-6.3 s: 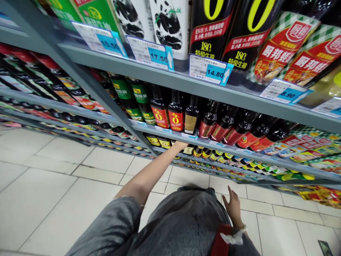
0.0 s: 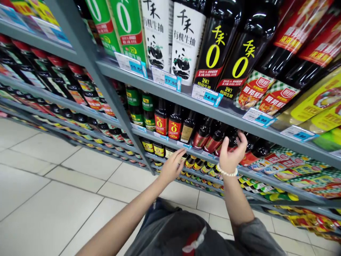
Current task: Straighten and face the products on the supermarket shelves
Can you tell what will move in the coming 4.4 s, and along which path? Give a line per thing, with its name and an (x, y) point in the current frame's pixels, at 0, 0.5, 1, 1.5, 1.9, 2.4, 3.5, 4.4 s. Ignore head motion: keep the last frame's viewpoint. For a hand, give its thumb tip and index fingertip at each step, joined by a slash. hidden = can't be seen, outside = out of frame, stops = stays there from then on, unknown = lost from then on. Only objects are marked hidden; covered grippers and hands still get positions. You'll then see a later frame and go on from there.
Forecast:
dark sauce bottle with bright red label: (239, 150) (239, 150) (239, 150) (241, 151) (243, 152) (246, 154) (242, 153) (242, 153)
left hand: (182, 162)/(186, 152) (212, 123)/(205, 124) (211, 122)/(202, 122) (210, 122)/(202, 116) stops
right hand: (227, 139)/(239, 132) (217, 125)/(218, 127) (218, 128)/(222, 126) (236, 129)/(239, 133) (235, 131)/(233, 134) (236, 131)/(237, 133) (265, 139)/(261, 143) (252, 133)/(252, 138)

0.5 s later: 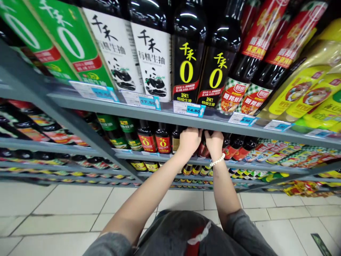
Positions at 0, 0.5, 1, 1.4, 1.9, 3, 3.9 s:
dark sauce bottle with bright red label: (232, 148) (232, 148) (234, 149) (236, 150) (238, 151) (235, 151) (235, 151)
left hand: (201, 129)/(194, 132) (200, 129)/(191, 130) (199, 129)/(189, 124) stops
right hand: (206, 130)/(207, 131) (208, 133)/(211, 130) (224, 130)/(228, 132) (224, 132)/(223, 135) (225, 132)/(226, 133) (252, 133)/(250, 137) (239, 131)/(240, 134)

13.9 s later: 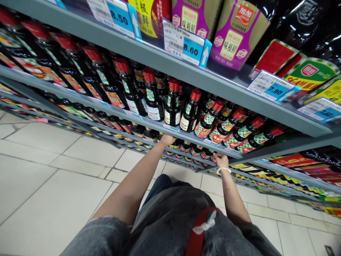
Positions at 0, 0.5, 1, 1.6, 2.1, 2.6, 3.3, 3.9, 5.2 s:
left hand: (176, 137)/(176, 132) (176, 137)/(177, 132) (176, 136)/(177, 133) (180, 142)/(177, 136) (189, 141)/(191, 139) (187, 142)/(189, 140) (188, 142)/(190, 140) (128, 192)/(126, 192) unknown

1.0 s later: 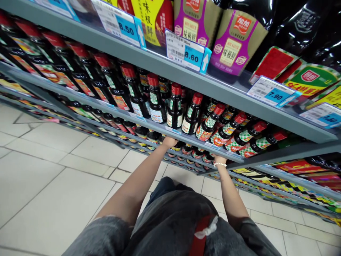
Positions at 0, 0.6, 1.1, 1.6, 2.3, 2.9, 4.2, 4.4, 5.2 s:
left hand: (177, 138)/(179, 135) (182, 144)/(179, 138) (191, 144)/(192, 141) (188, 144)/(191, 142) (189, 144)/(191, 143) (129, 192)/(127, 193) unknown

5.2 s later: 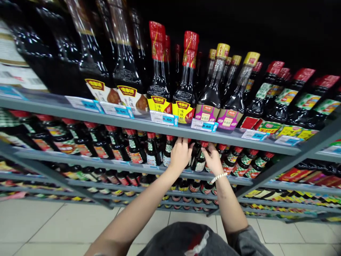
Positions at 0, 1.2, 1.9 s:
right hand: (202, 147)/(203, 143) (224, 156)/(227, 150) (217, 148)/(219, 145)

